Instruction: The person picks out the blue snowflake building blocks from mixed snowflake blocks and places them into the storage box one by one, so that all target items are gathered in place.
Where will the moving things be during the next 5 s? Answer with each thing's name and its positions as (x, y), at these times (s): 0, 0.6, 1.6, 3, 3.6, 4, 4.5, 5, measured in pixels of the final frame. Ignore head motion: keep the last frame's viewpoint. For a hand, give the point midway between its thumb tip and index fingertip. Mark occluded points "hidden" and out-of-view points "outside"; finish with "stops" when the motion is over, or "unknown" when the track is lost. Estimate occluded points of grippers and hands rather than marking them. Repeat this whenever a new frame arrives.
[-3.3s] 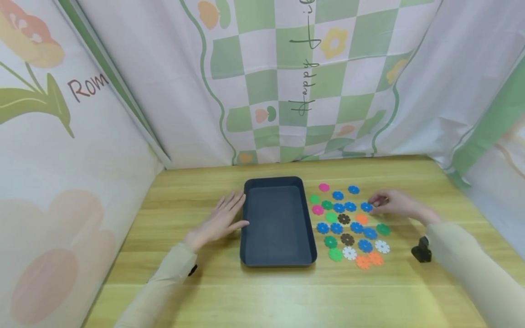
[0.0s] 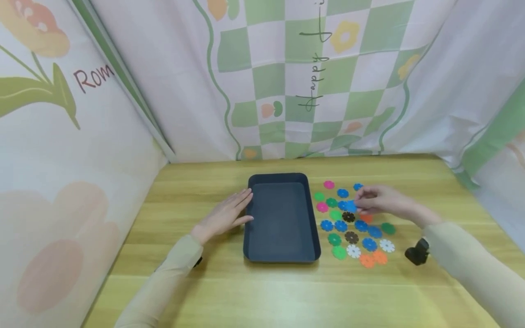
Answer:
blue snowflake block: (352, 207) (312, 216) (271, 236) (266, 244) stops
right hand: (366, 204) (327, 212) (286, 232) (286, 235) (327, 199) (356, 187) (372, 184) (369, 186)

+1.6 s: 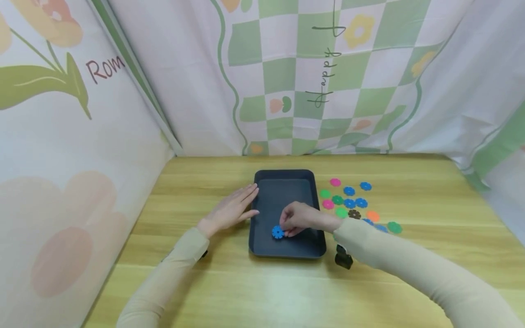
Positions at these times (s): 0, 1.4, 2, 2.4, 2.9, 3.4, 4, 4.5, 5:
right hand: (292, 228) (292, 232) (335, 196) (364, 185) (380, 183) (376, 185) (376, 189) stops

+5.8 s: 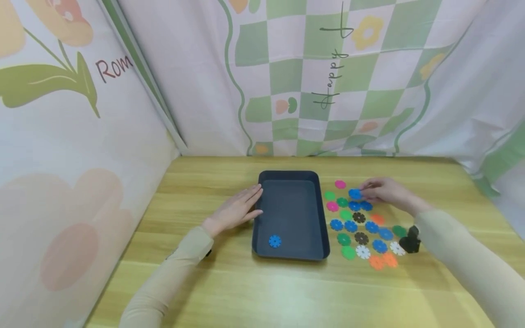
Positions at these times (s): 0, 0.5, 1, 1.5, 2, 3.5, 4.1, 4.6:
blue snowflake block: (356, 194) (334, 197) (309, 204) (288, 214) (280, 223) (274, 229) stops
right hand: (370, 191) (349, 193) (324, 200) (303, 210) (294, 220) (293, 220) (334, 192) (372, 195)

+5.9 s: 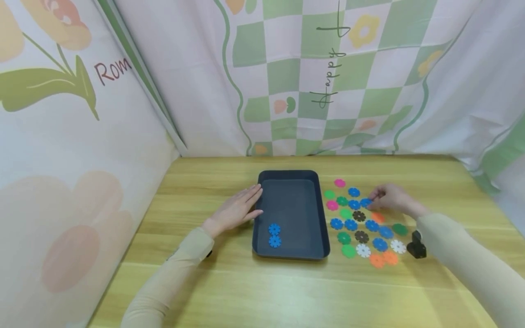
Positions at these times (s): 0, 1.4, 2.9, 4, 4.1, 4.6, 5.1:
blue snowflake block: (366, 202) (343, 199) (282, 209) (274, 216) stops
right hand: (379, 204) (357, 196) (296, 204) (286, 211) (286, 211) (287, 211) (290, 209)

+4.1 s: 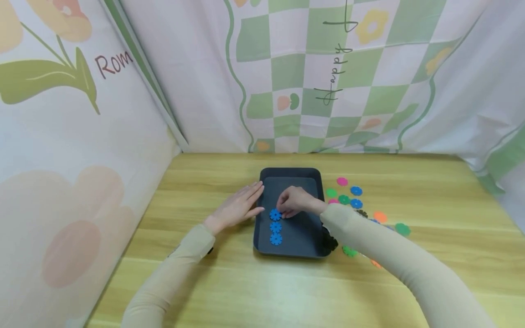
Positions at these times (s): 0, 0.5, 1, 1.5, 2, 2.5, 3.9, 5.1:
blue snowflake block: (356, 190) (356, 190) (356, 190) (356, 190) (356, 190) (356, 190) (357, 191) (322, 185)
right hand: (288, 209) (289, 210) (292, 208) (314, 193) (353, 189) (370, 187) (370, 193) (337, 182)

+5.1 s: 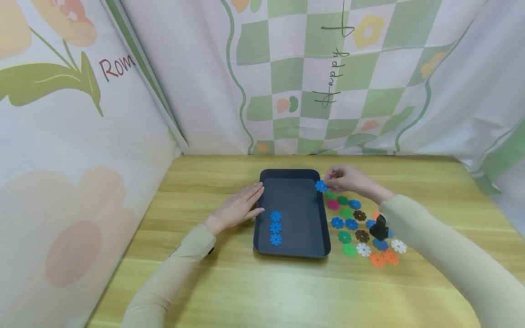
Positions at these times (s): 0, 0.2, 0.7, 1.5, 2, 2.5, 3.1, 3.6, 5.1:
blue snowflake block: (321, 186) (311, 187) (289, 195) (277, 204) stops
right hand: (335, 183) (325, 184) (303, 191) (289, 198) (289, 200) (293, 198) (320, 186) (354, 190) (369, 205)

